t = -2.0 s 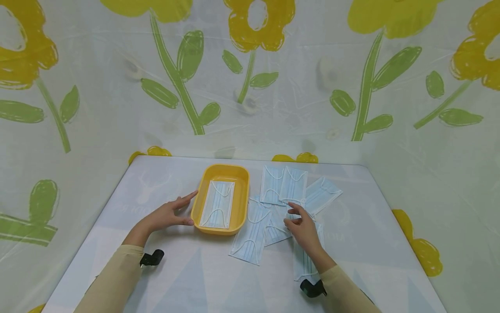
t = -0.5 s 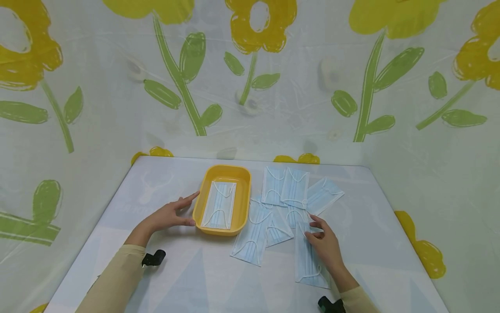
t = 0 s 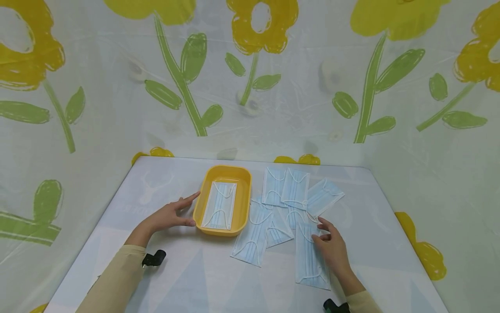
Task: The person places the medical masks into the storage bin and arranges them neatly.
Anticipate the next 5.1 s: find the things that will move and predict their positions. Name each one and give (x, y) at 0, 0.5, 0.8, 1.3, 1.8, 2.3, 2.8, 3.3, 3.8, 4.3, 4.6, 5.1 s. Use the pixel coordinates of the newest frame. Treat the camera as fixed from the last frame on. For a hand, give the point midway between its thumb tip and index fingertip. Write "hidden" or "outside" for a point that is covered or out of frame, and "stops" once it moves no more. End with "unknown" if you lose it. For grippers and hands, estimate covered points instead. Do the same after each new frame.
light blue medical mask: (311, 253) (311, 253) (311, 253) (310, 254) (310, 254) (311, 254) (313, 248) (314, 247) (315, 245) (316, 243) (315, 240) (313, 235)
right hand: (316, 228) (322, 229) (323, 229) (321, 230) (320, 233) (318, 240) (322, 236) (323, 235) (325, 232) (326, 228) (326, 226) (325, 222)

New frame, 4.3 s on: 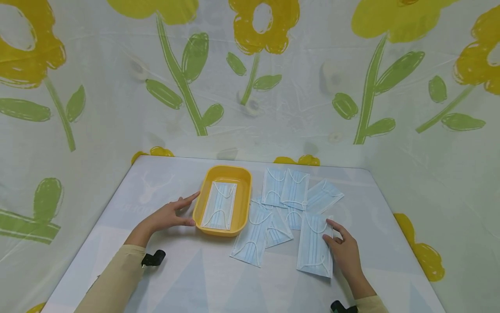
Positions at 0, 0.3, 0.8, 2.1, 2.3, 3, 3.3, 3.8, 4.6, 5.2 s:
light blue medical mask: (316, 243) (315, 241) (312, 236) (297, 227) (292, 225) (279, 218) (272, 216) (262, 211) (246, 204) (232, 201)
right hand: (326, 229) (326, 227) (324, 223) (308, 213) (302, 211) (288, 204) (281, 200) (271, 195) (254, 189) (239, 186)

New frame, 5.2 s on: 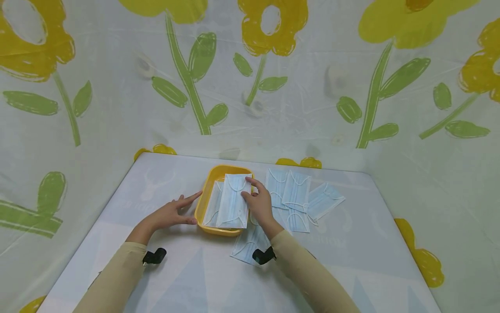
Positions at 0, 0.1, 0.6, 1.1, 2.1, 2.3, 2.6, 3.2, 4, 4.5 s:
light blue medical mask: (234, 201) (231, 201) (225, 200) (221, 200) (218, 202) (218, 204) stops
right hand: (241, 186) (239, 186) (230, 184) (224, 185) (224, 189) (226, 189) (227, 189) (233, 189) (243, 190) (249, 190)

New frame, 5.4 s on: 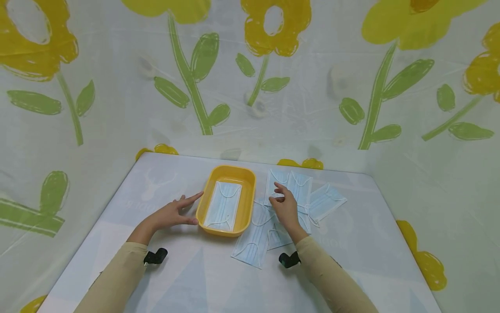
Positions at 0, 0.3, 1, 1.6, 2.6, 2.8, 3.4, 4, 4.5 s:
right hand: (271, 191) (277, 191) (289, 191) (294, 190) (302, 188) (305, 187) (309, 187) (308, 187) (304, 190)

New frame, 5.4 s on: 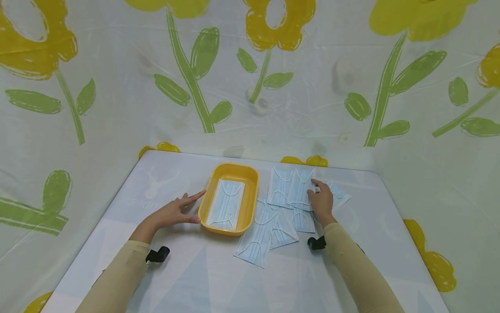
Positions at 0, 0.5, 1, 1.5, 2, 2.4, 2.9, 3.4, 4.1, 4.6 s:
light blue medical mask: (302, 188) (302, 189) (302, 188) (302, 188) (299, 189) (296, 190) (292, 190) (285, 189) (277, 188) (270, 189)
right hand: (310, 186) (311, 186) (312, 186) (312, 186) (309, 186) (306, 187) (302, 187) (294, 186) (285, 184) (278, 184)

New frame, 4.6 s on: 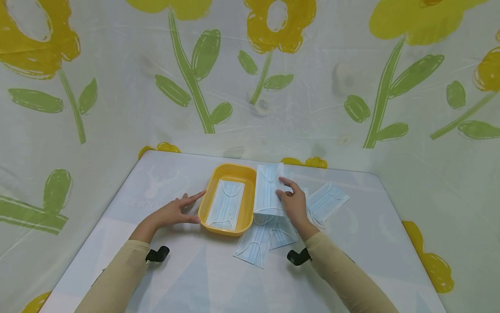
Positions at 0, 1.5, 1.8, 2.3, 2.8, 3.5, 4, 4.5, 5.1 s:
light blue medical mask: (270, 190) (239, 192) (235, 193) (229, 196) (225, 197) (222, 199) (222, 202) (226, 204) (226, 204)
right hand: (277, 185) (246, 186) (241, 187) (235, 190) (229, 192) (226, 195) (230, 193) (236, 192) (241, 192)

